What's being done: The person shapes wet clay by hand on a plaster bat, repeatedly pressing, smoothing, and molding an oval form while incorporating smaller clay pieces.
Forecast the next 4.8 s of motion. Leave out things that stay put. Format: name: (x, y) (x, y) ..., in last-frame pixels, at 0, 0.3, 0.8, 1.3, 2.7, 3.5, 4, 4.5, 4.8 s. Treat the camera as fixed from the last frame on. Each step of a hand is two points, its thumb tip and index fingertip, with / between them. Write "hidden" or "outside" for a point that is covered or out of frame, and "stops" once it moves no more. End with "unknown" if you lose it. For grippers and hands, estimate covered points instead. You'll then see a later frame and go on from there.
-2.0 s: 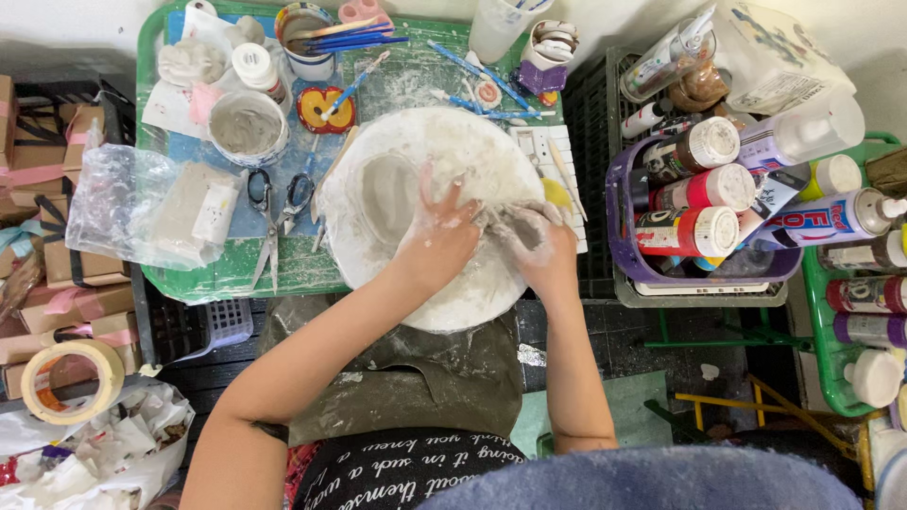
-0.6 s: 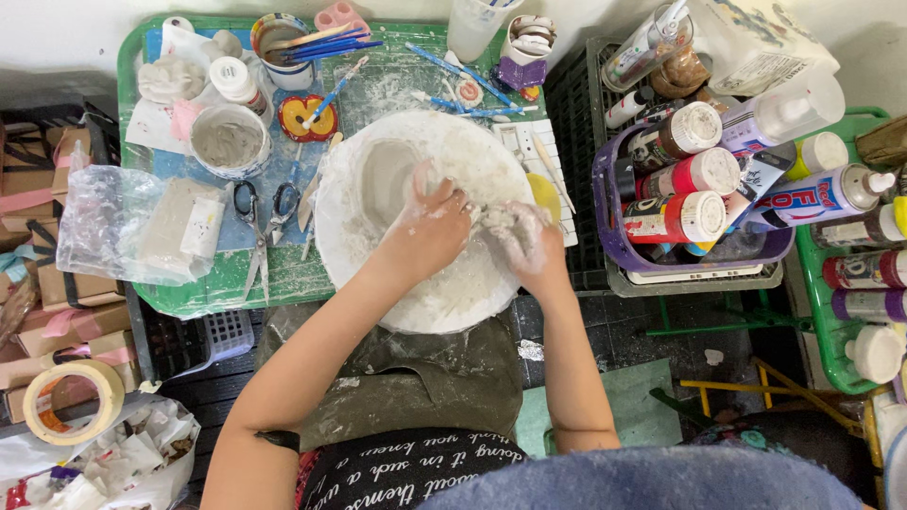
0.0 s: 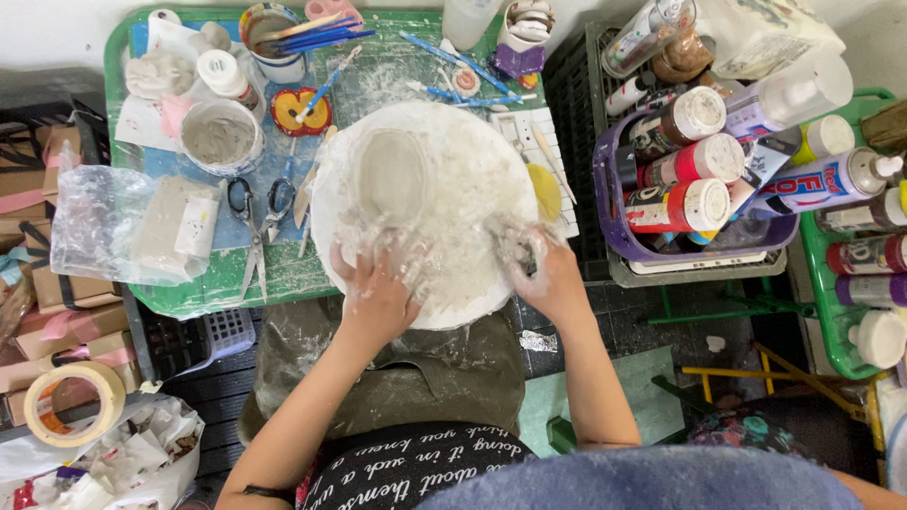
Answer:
small gray clay lump: (519, 252) (495, 292) (520, 248) (393, 273) (540, 252) (501, 238) (495, 229) (496, 218) (493, 229)
left hand: (426, 289)/(423, 251) (415, 293)/(421, 247) (389, 297)/(355, 253) (320, 289)/(319, 242) (365, 297)/(334, 255) (352, 288)/(320, 226) (357, 288)/(325, 233) (343, 278)/(328, 223) (345, 279)/(327, 226)
right hand: (505, 254)/(508, 231) (486, 304)/(490, 292) (502, 241)/(516, 222) (392, 289)/(379, 255) (555, 245)/(545, 228) (488, 256)/(486, 212) (494, 238)/(502, 215) (501, 228)/(495, 207) (511, 244)/(507, 204)

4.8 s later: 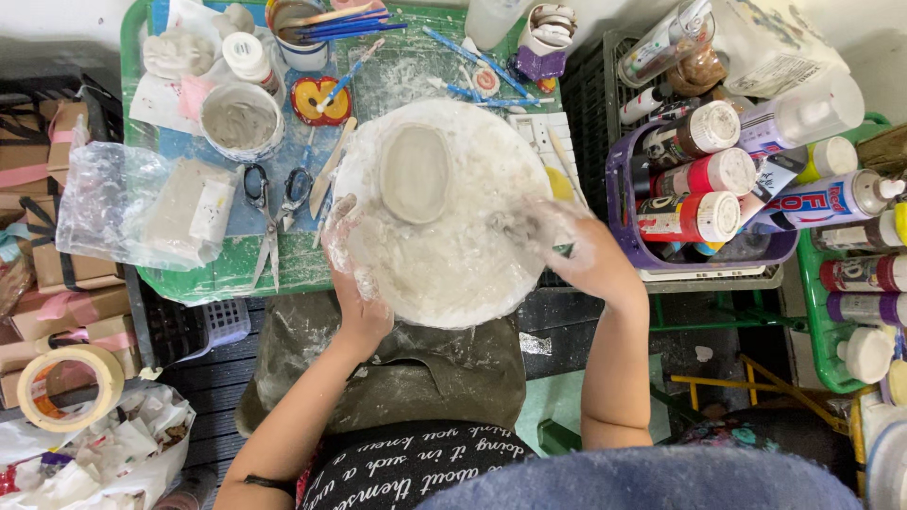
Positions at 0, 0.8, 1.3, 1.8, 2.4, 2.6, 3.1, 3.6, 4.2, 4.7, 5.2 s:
small gray clay lump: (516, 227) (520, 215) (508, 212) (518, 203) (514, 224) stops
thin rolled clay coil: hidden hidden hidden hidden hidden (418, 261) hidden hidden hidden (414, 273) (433, 279)
left hand: (368, 267)/(351, 214) (368, 271)/(358, 220) (372, 270)/(360, 220) (374, 271)/(360, 220) (357, 278)/(352, 222) (442, 286)/(390, 190) (572, 314)/(513, 190) (480, 272)/(491, 227) (438, 262)/(451, 214) (398, 233)/(433, 205) (415, 301)/(423, 261)
right hand: (530, 243)/(528, 203) (508, 211)/(505, 198) (493, 211)/(503, 198) (519, 194)/(509, 176) (486, 216)/(482, 204) (456, 291)/(425, 244) (507, 242)/(488, 187) (490, 260)/(477, 203) (482, 232)/(470, 183) (423, 278)/(424, 261) (446, 286)/(450, 267)

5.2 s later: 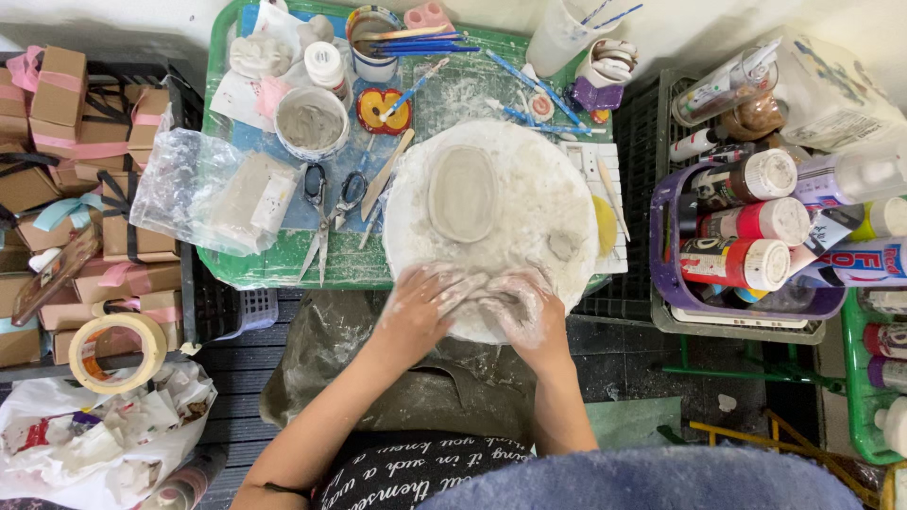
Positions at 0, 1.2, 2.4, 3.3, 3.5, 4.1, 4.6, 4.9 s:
thin rolled clay coil: (478, 295) (580, 274) (488, 232) (486, 241) (486, 249) (504, 251) (522, 247) (505, 250)
left hand: (456, 314)/(471, 275) (506, 307)/(519, 275) (468, 244)/(469, 195) (466, 263)/(462, 240) (467, 269)/(456, 244) (460, 268)/(474, 237) stops
right hand: (489, 303)/(495, 285) (568, 279)/(578, 261) (490, 232)/(508, 217) (496, 260)/(504, 236) (493, 258)/(498, 244) (503, 256)/(510, 237) (520, 252)/(524, 238) (508, 258)/(510, 243)

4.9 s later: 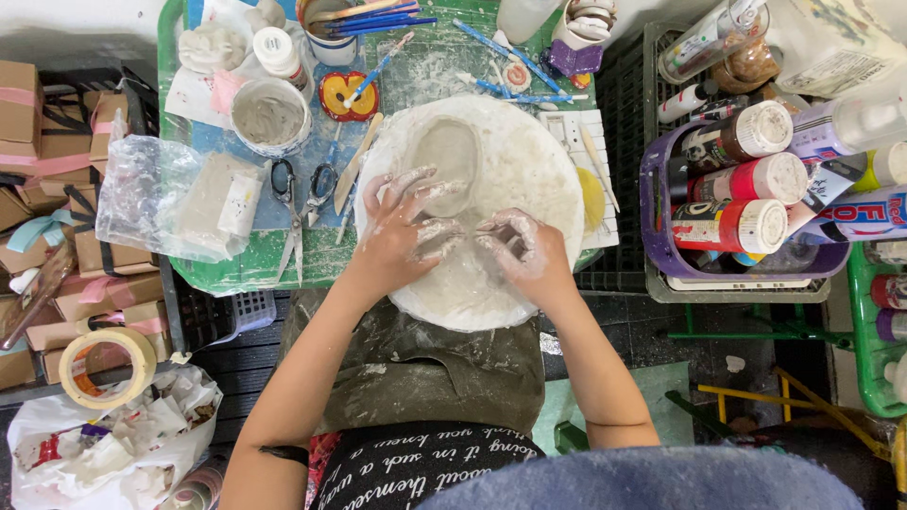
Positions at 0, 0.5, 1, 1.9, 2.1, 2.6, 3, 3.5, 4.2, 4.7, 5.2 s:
oval clay dish: (444, 167) (443, 171) (448, 165) (466, 153) (466, 154) (459, 158) (448, 165) (460, 158) (454, 161) (445, 162) (445, 162)
thin rolled clay coil: (485, 234) hidden hidden (474, 278) stops
left hand: (442, 255)/(451, 226) (438, 250)/(451, 230) (437, 246)/(435, 207) (419, 204)/(428, 175) (413, 200)/(433, 180) (427, 222)/(433, 186) (408, 217)/(428, 202) (402, 203)/(409, 156) (405, 212)/(402, 156) (406, 214)/(401, 153) (397, 203)/(391, 165)
right hand: (489, 242)/(490, 226) (471, 257)/(481, 220) (469, 237)/(472, 222) (467, 221)/(469, 188) (445, 216)/(454, 180) (494, 246)/(485, 227) (435, 233)/(450, 193) (456, 220)/(452, 194) (464, 216)/(463, 185) (487, 209)/(493, 192) (496, 241)/(503, 229)

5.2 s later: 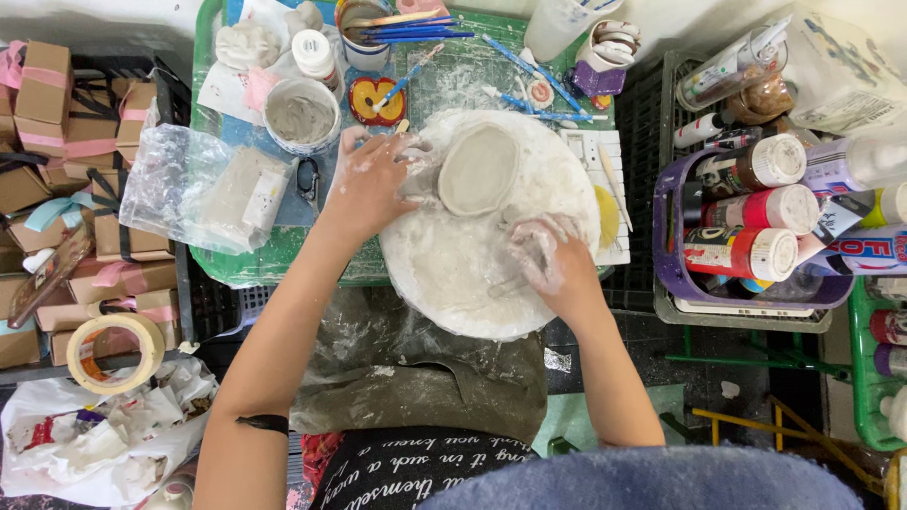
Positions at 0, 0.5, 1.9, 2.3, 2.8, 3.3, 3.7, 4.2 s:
oval clay dish: (478, 169) (478, 169) (478, 169) (478, 169) (513, 277) (527, 265) (531, 263) (525, 226)
left hand: (417, 206)/(415, 168) (406, 211)/(405, 188) (395, 264)/(384, 201) (419, 272)/(430, 228) (467, 317)/(483, 279) (479, 312)/(493, 294) (462, 296)/(468, 254) (441, 259)/(442, 216)
right hand: (514, 249)/(521, 239) (517, 255)/(522, 238) (488, 294)/(517, 230) (525, 291)/(537, 256) (515, 329)/(534, 269) (527, 318)/(535, 300) (585, 280)/(588, 260) (487, 237)/(494, 214)

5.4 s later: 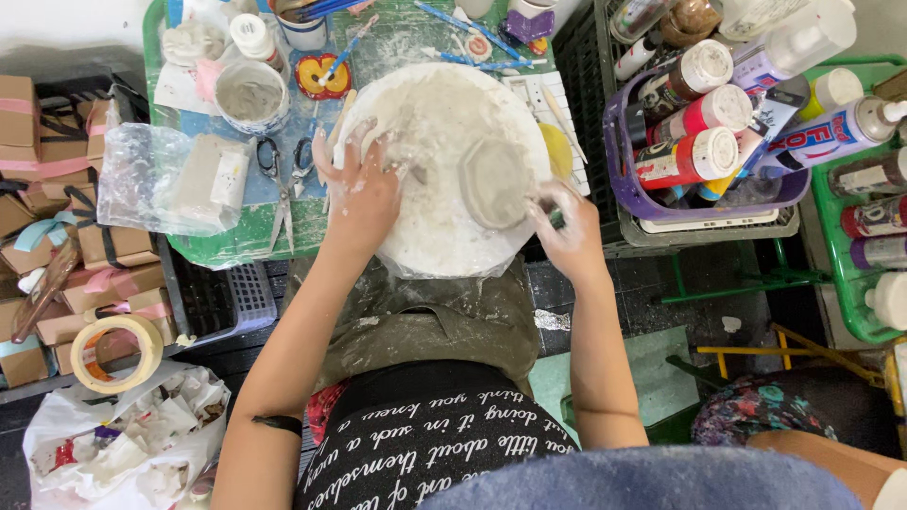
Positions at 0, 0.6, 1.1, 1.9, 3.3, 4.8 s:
left hand: (399, 182)/(389, 174) (491, 239)/(492, 198) (480, 248)/(483, 204) (455, 247)/(462, 187) (453, 244)/(456, 178) (452, 246)/(453, 184)
right hand: (524, 206)/(531, 197) (510, 236)/(521, 233) (519, 224)/(539, 204) (487, 244)/(495, 224) (480, 255)/(486, 213) (477, 242)/(493, 208)

